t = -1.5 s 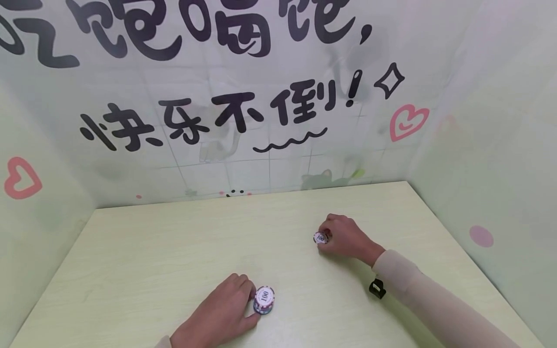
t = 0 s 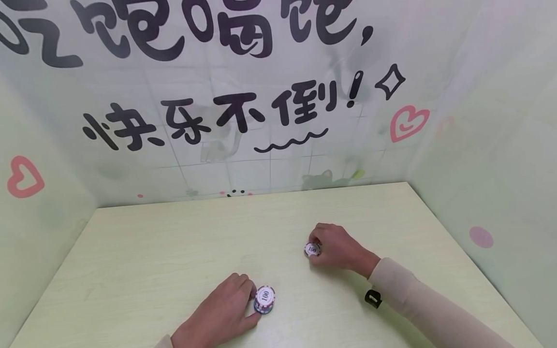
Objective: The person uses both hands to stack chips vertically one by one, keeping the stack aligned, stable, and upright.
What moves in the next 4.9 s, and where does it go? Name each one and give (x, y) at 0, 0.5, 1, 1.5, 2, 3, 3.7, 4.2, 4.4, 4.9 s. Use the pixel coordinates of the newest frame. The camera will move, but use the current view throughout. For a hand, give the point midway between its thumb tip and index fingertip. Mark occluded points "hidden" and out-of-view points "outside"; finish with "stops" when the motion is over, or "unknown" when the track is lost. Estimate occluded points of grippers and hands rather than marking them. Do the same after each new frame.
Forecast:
white poker chip marked 100: (312, 249) (305, 255) (297, 263) (287, 272) (274, 284) (265, 295) stops
right hand: (305, 251) (298, 257) (290, 265) (279, 274) (266, 288) (268, 280) (302, 252) (318, 235) (320, 233) (326, 233)

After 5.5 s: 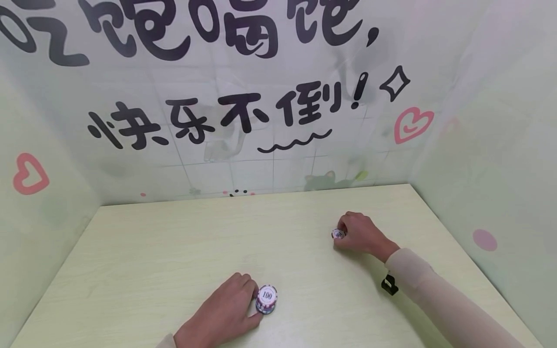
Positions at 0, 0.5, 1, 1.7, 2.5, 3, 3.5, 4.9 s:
white poker chip marked 50: (339, 234) (334, 235) (328, 238) (322, 244) (313, 252) (307, 257) (301, 261) (281, 283)
right hand: (331, 236) (326, 236) (320, 240) (315, 246) (307, 254) (299, 259) (293, 263) (274, 284)

